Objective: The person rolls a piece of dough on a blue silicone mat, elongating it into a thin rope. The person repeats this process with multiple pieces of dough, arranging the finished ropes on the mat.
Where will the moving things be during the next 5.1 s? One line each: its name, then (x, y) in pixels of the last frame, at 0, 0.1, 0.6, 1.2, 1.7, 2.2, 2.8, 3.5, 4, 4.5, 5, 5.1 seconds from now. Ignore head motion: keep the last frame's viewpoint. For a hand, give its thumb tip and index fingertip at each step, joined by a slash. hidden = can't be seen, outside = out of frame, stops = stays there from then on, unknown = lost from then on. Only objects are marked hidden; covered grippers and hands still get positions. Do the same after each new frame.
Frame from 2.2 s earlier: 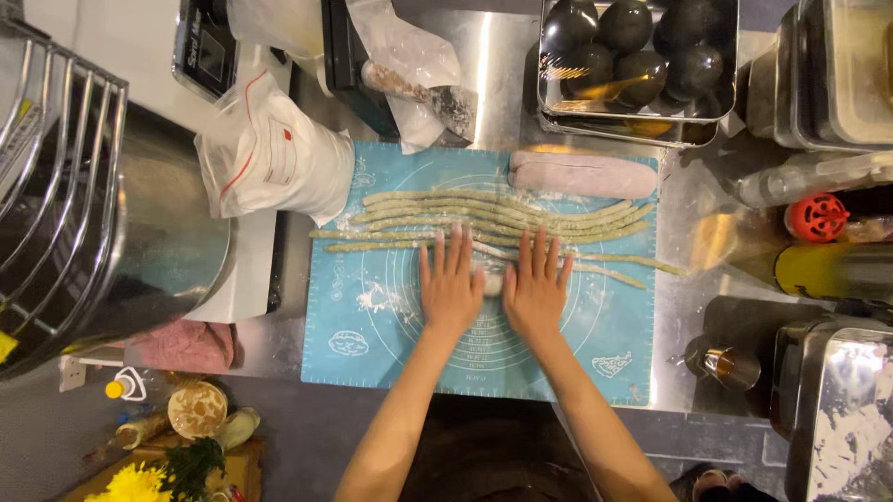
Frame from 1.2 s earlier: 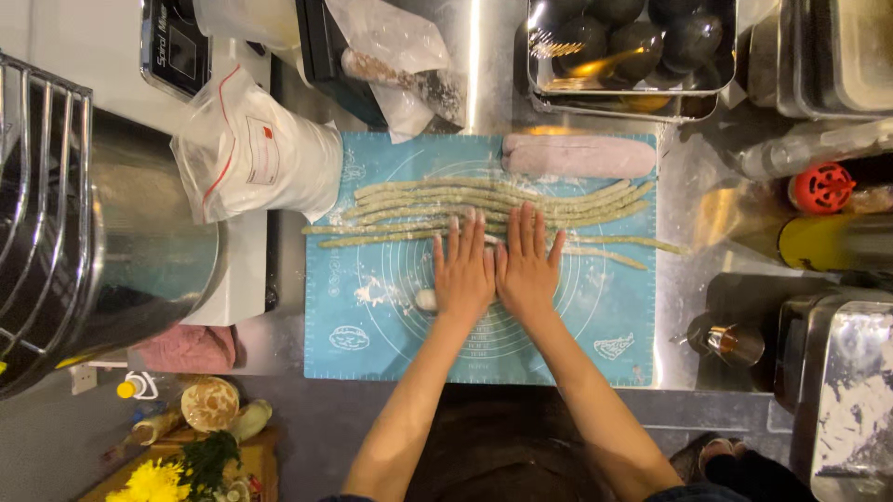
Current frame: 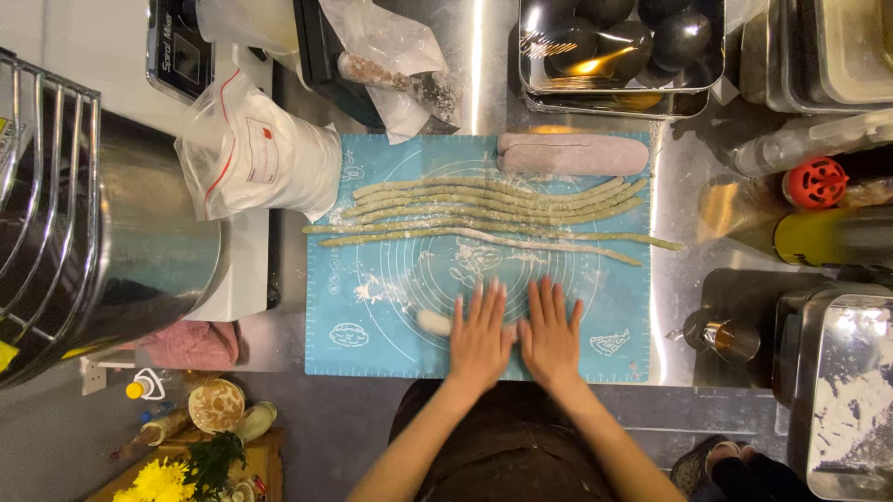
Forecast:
pale green dough piece: (488, 329) (488, 338) (483, 290) (480, 287) (480, 279) (481, 288) (485, 321) (487, 309) (493, 305) (484, 339) (484, 324) (480, 347)
left hand: (513, 324)/(500, 284) (512, 331)/(503, 291) (471, 265)/(453, 228) (471, 263)/(461, 222) (467, 249)/(444, 212) (452, 276)/(434, 237) (509, 297)/(496, 257) (506, 268)/(494, 228) (504, 279)/(493, 237) (508, 363)/(505, 320) (502, 316)/(496, 275) (501, 361)/(497, 319)
right hand: (518, 303)/(533, 265) (517, 322)/(531, 284) (484, 270)/(501, 232) (481, 249)/(507, 213) (486, 240)/(509, 206) (487, 258)/(505, 221) (526, 272)/(549, 238) (517, 276)/(536, 238) (540, 298)/(558, 260) (517, 352)/(531, 313) (507, 316)/(522, 277) (503, 343)/(515, 301)

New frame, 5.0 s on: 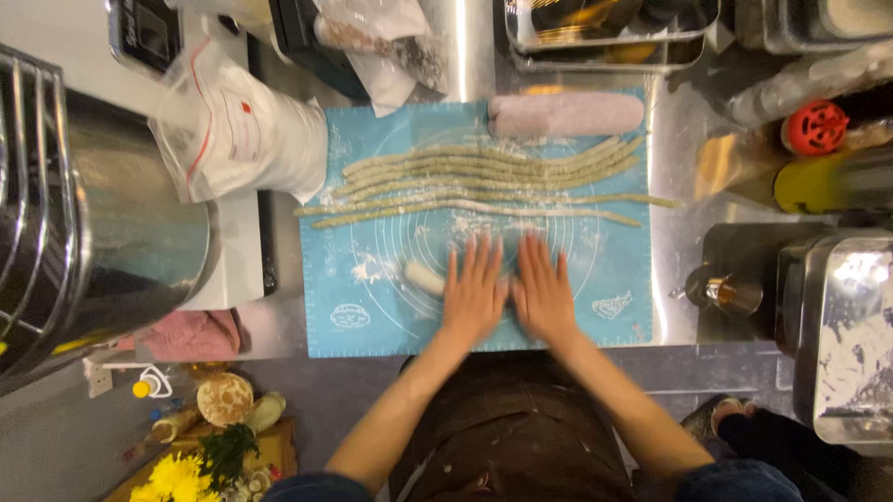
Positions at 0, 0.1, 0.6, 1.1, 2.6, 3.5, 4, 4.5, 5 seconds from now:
pale green dough piece: (488, 290) (486, 313) (482, 301) (467, 264) (465, 308) (444, 260) (453, 272) (461, 286) (459, 291)
left hand: (506, 280)/(498, 240) (508, 326)/(502, 284) (488, 323)/(479, 281) (439, 220)/(421, 186) (437, 337)/(423, 295) (416, 237)/(393, 204) (416, 278)/(391, 240) (420, 288)/(406, 250) (415, 303)/(405, 270)
right hand: (511, 280)/(524, 240) (509, 308)/(518, 265) (506, 293)/(515, 254) (444, 227)/(459, 185) (447, 330)/(442, 288) (441, 244)/(448, 202) (480, 264)/(484, 223) (499, 291)/(507, 249) (500, 301)/(503, 260)

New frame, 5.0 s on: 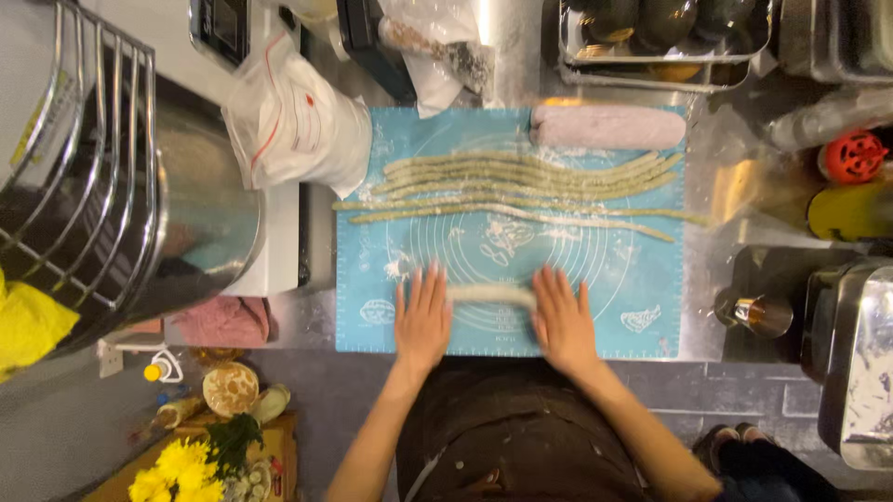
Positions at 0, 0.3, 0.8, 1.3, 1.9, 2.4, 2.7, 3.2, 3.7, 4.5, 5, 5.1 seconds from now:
pale green dough piece: (493, 293) (500, 291) (501, 307) (499, 294) (502, 265) (503, 270) (506, 302) (505, 287) (503, 254) (492, 267) (492, 314) (493, 303)
left hand: (448, 302)/(441, 268) (470, 267)/(455, 230) (473, 300)/(456, 260) (460, 273)/(444, 234) (461, 252)/(445, 217) (462, 270)/(446, 234) (500, 327)/(489, 290) (523, 284)/(510, 241) (512, 213)/(493, 170) (475, 232)/(458, 194) (458, 327)/(441, 289) (465, 281)/(447, 242)
right hand: (533, 305)/(538, 265) (535, 257)/(553, 220) (535, 283)/(552, 245) (538, 271)/(557, 235) (550, 258)/(571, 224) (552, 259)/(572, 224) (552, 313)/(575, 277) (534, 283)/(547, 246) (542, 218)/(565, 181) (496, 238)/(512, 200) (519, 315)/(529, 274) (522, 269)/(541, 227)

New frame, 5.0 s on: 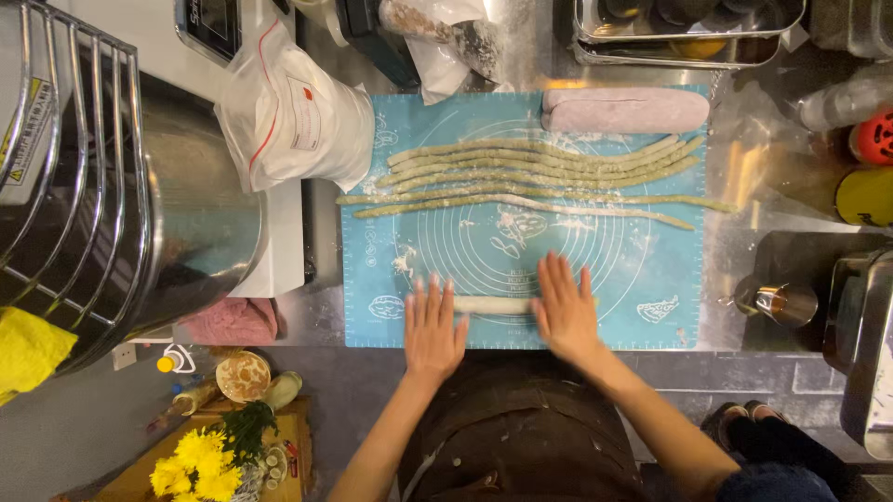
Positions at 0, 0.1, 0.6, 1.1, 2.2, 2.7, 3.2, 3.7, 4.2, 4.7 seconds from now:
pale green dough piece: (502, 305) (503, 294) (503, 319) (500, 259) (517, 304) (518, 285) (515, 270) (511, 266) stops
left hand: (468, 319)/(449, 281) (474, 272)/(454, 232) (460, 327)/(443, 288) (461, 275)/(448, 237) (438, 307)/(452, 288) (468, 238)/(452, 200) (464, 219)/(446, 181) (466, 226)/(449, 188) (463, 230)/(447, 193) (459, 236)/(434, 197)
right hand: (530, 305)/(540, 263) (533, 258)/(552, 214) (540, 320)/(552, 277) (545, 243)/(569, 202) (606, 317)/(592, 294) (482, 255)/(505, 217) (482, 221)/(499, 181) (483, 235)/(499, 193) (484, 235)/(498, 197) (479, 243)/(490, 203)

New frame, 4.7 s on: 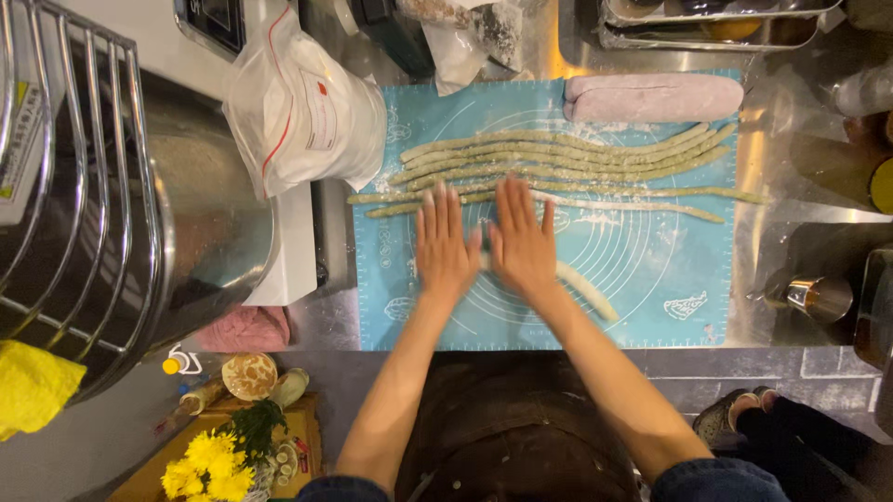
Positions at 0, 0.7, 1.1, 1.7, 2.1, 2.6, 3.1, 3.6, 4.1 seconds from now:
pale green dough piece: (527, 265) (524, 255) (527, 300) (533, 249) (526, 305) (520, 322) (524, 312) (522, 278) (526, 267)
left hand: (478, 232)/(451, 192) (474, 237)/(457, 197) (476, 332)/(461, 295) (516, 214)/(493, 171) (474, 298)/(458, 261) (459, 334)/(441, 297) (461, 325)/(438, 289) (466, 269)/(450, 232) (474, 245)/(462, 203)
right hand: (498, 238)/(509, 197) (475, 224)/(479, 180) (569, 320)/(592, 285) (585, 214)/(612, 171) (578, 278)/(598, 237) (583, 316)/(598, 275) (590, 316)/(607, 276) (574, 270)/(591, 227) (583, 245)/(603, 204)

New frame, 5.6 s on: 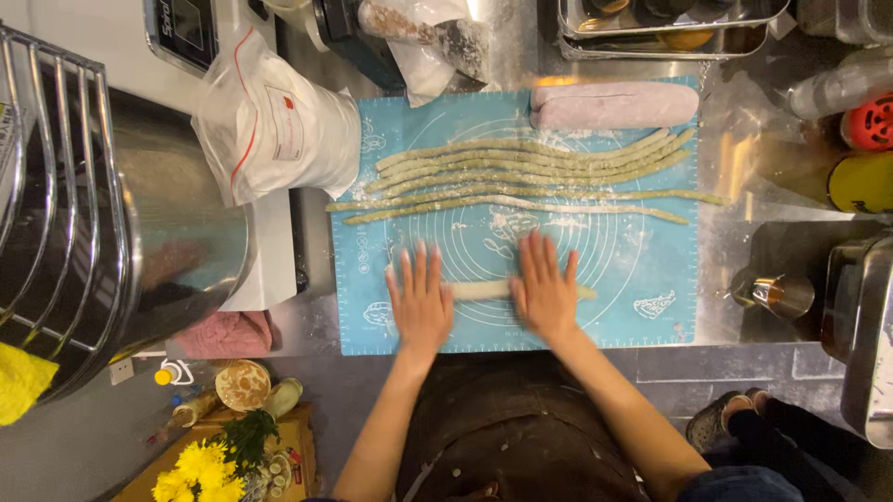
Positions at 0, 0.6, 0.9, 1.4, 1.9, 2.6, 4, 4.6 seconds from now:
pale green dough piece: (494, 290) (493, 272) (493, 316) (491, 308) (488, 282) (489, 305) (495, 284) (493, 292)
left hand: (448, 287)/(433, 250) (441, 261)/(421, 223) (436, 322)/(424, 286) (437, 347)/(422, 315) (466, 274)/(455, 236) (443, 322)/(432, 284) (425, 300)/(409, 264) (423, 336)/(413, 304)
right hand: (515, 274)/(529, 234) (537, 256)/(553, 219) (530, 307)/(530, 269) (536, 332)/(551, 296) (478, 279)/(486, 239) (488, 298)/(487, 258) (432, 264)/(441, 219) (442, 317)/(436, 278)

